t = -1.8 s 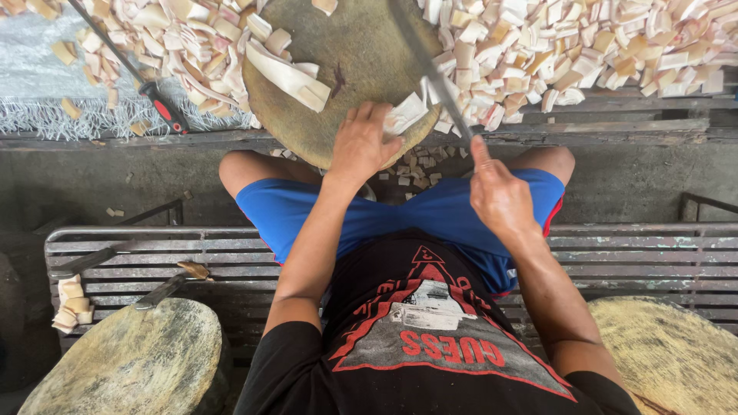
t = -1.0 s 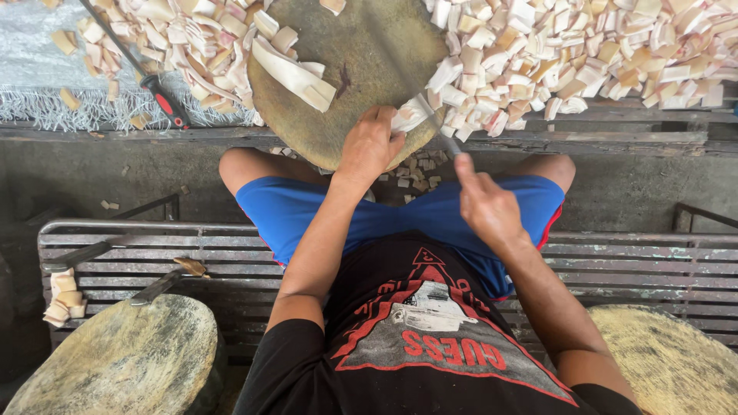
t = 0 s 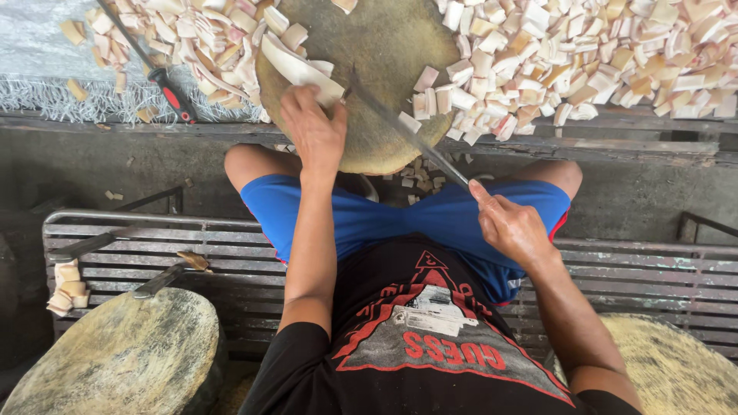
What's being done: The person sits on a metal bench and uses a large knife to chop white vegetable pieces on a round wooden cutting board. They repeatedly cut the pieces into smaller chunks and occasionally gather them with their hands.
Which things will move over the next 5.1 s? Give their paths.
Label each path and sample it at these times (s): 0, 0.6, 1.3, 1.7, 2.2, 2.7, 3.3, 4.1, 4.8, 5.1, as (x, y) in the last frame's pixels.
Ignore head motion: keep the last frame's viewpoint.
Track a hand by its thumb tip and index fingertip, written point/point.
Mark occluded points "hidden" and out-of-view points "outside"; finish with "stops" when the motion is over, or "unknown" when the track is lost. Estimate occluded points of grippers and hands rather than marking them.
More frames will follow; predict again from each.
large knife with wooden handle: (424, 148) (571, 69) (495, 94) (479, 102) (453, 105) (444, 114) (468, 104) (425, 125) (441, 116) (487, 107)
long tapered white vegetable strip: (300, 71) (285, 65) (312, 52) (415, 122) (408, 124) (409, 129) (403, 134) (397, 136) (405, 130) (401, 129)
left hand: (339, 104)/(315, 85) (302, 98)/(285, 67) (302, 74)/(306, 54) (403, 127)/(391, 126) (383, 148)/(366, 106) (379, 156)/(382, 129) (384, 162)/(386, 139) (377, 162)/(383, 143) (382, 155)/(390, 140) (381, 152)/(387, 138)
right hand: (484, 213)/(474, 179) (570, 122)/(590, 82) (501, 161)/(514, 126) (491, 175)/(505, 142) (479, 176)/(480, 142) (480, 192)/(480, 156) (492, 189)/(501, 157) (468, 193)/(462, 159) (471, 189)/(473, 152) (491, 192)/(512, 172)

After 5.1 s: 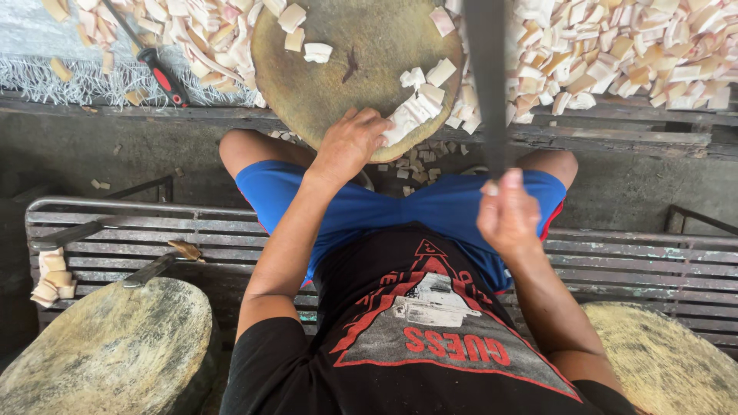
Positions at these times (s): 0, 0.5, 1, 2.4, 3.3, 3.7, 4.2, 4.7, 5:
large knife with wooden handle: (492, 98) (489, 105) (488, 107) (443, 61) (337, 21) (374, 41) (439, 70) (456, 86) (489, 89)
curved white vegetable strip: hidden hidden hidden hidden outside outside (358, 38) (386, 39) (398, 19)
left hand: (383, 143)/(389, 129) (383, 135)/(385, 123) (380, 136)/(371, 117) (357, 23)/outside outside (241, 18)/outside (311, 48)/(299, 5) (377, 45)/(379, 22) outside
right hand: (493, 185)/(517, 164) (494, 187)/(517, 169) (493, 193)/(515, 170) (449, 101)/(459, 56) (348, 65)/(353, 20) (382, 88)/(392, 43) (444, 127)/(456, 86) (460, 139)/(473, 98) (484, 142)/(506, 98)

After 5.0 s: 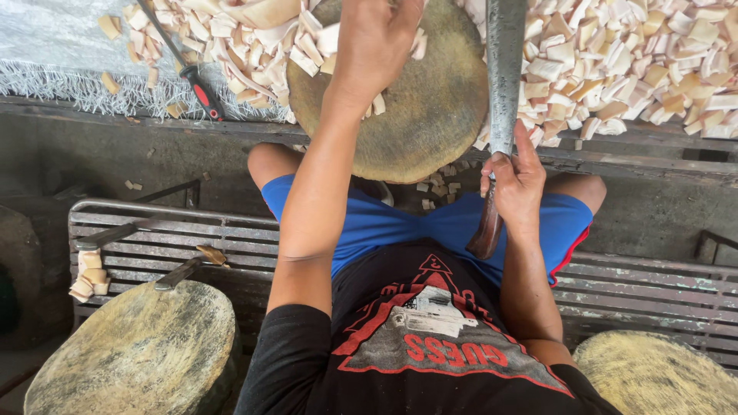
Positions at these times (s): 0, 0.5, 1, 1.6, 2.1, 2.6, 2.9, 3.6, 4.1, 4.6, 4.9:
large knife with wooden handle: (503, 110) (513, 126) (461, 137) (544, 139) (485, 136) (489, 111) (534, 119) (548, 117) (543, 115) (538, 115) (498, 109)
curved white vegetable strip: (415, 45) (405, 135) (396, 133) (379, 86) stops
long white strip with tan skin: (297, 40) (297, 40) (297, 40) (480, 73) (406, 85) (397, 87) (452, 103) (450, 122) (445, 125) stops
left hand: outside (392, 137)/(378, 135) (373, 138)/(362, 146) (471, 117)/(468, 77) (401, 107)/(388, 81) (392, 100)/(388, 82) (431, 128)/(433, 101) (424, 142)/(426, 119) (424, 147)/(427, 124) (432, 142)/(433, 121) (433, 142)/(433, 121)
right hand: (498, 160)/(520, 119) (513, 185)/(531, 146) (485, 218)/(489, 184) (537, 207)/(558, 176) (506, 209)/(514, 175) (512, 189)/(517, 154) (533, 183)/(550, 150) (548, 196)/(570, 170) (538, 196)/(560, 168) (528, 195)/(550, 168) (517, 192)/(528, 159)

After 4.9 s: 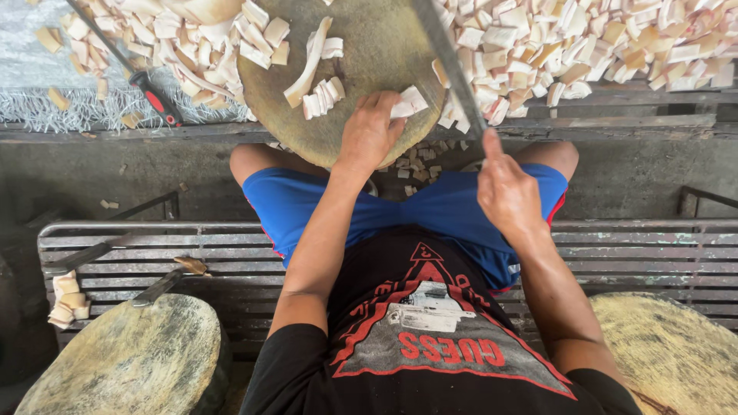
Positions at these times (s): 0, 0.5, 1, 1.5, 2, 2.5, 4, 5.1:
large knife with wooden handle: (459, 83) (456, 87) (443, 93) (426, 105) (441, 102) (515, 71) (489, 85) (418, 111)
curved white vegetable strip: (310, 65) (310, 65) (310, 65) (310, 65) (307, 59) (383, 42) (397, 109) (401, 102)
left hand: (400, 124)/(397, 102) (399, 121)/(392, 97) (404, 118)/(395, 98) (395, 133)/(386, 101) (307, 84)/(295, 64) (379, 89)/(381, 69) (386, 139)/(379, 109) (392, 122)/(388, 106)
right hand: (487, 167)/(493, 132) (484, 163)/(489, 127) (483, 173)/(483, 135) (467, 183)/(465, 145) (498, 165)/(487, 136) (523, 131)/(533, 90) (500, 170)/(511, 135) (465, 181)/(460, 146)

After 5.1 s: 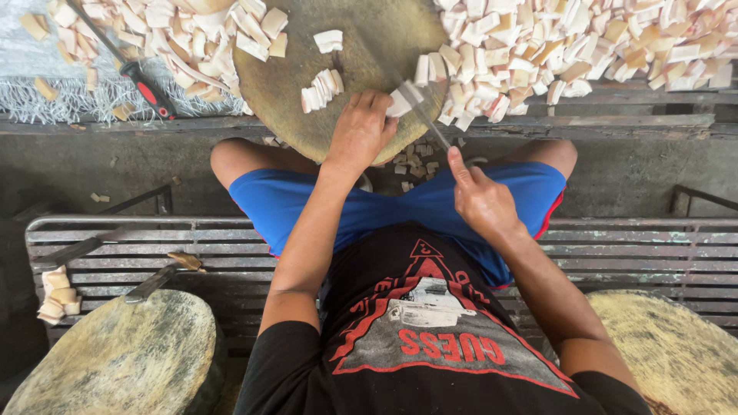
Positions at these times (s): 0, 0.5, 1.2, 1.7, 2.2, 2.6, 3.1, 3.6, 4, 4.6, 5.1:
large knife with wooden handle: (417, 110) (413, 112) (472, 63) (401, 48) outside outside outside outside outside (449, 68) (496, 97)
bunch of small white vegetable chunks: (322, 90) (322, 90) (357, 41) hidden hidden hidden hidden hidden hidden hidden hidden
handful of white and tan vegetable strips: hidden hidden hidden hidden hidden outside outside outside (236, 14) (309, 38) (309, 38)
flat white vegetable strip: hidden hidden hidden hidden hidden hidden hidden hidden hidden (375, 98) (417, 91)
left hand: (392, 120)/(387, 104) (378, 129)/(363, 107) (371, 61)/(347, 21) (250, 34)/outside (183, 4)/outside outside outside outside (240, 24)/(214, 3) (397, 102)/(401, 52) (409, 117)/(405, 90)
right hand: (465, 180)/(460, 145) (466, 186)/(460, 150) (500, 139)/(500, 107) (408, 92)/(413, 49) outside outside outside outside (301, 44)/outside (447, 134)/(466, 114) (480, 154)/(488, 152)

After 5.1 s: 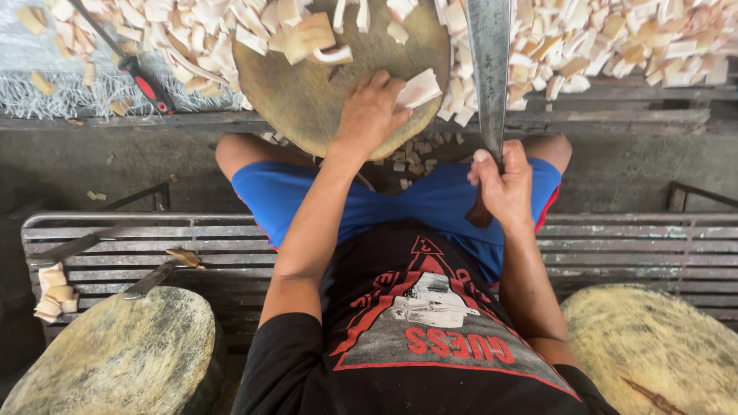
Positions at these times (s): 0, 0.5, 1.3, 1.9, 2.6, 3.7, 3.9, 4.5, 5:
large knife with wooden handle: (491, 98) (510, 103) (448, 110) (476, 114) (429, 113) (471, 66) (487, 60) (492, 82) (482, 85)
flat white vegetable strip: (413, 92) (411, 96) (399, 117) (401, 113) (388, 117) hidden hidden hidden hidden
short curled white vegetable strip: (333, 56) (333, 56) (333, 56) (333, 56) (333, 56) (279, 36) (395, 65) (415, 99) (410, 103)
left hand: (405, 118)/(401, 91) (388, 134)/(386, 103) (362, 154)/(373, 134) (368, 145)/(378, 129) (374, 138)/(381, 124) (299, 53)/(278, 49) (390, 95)/(380, 70) (415, 129)/(397, 95) (412, 127)/(397, 95)
right hand: (476, 155)/(484, 153) (512, 182)/(533, 156) (490, 191)/(490, 159) (490, 192)/(501, 168) (474, 198)/(472, 169) (516, 142)/(516, 110) (514, 137)/(521, 103) (504, 171)/(523, 142) (501, 176)/(513, 148)

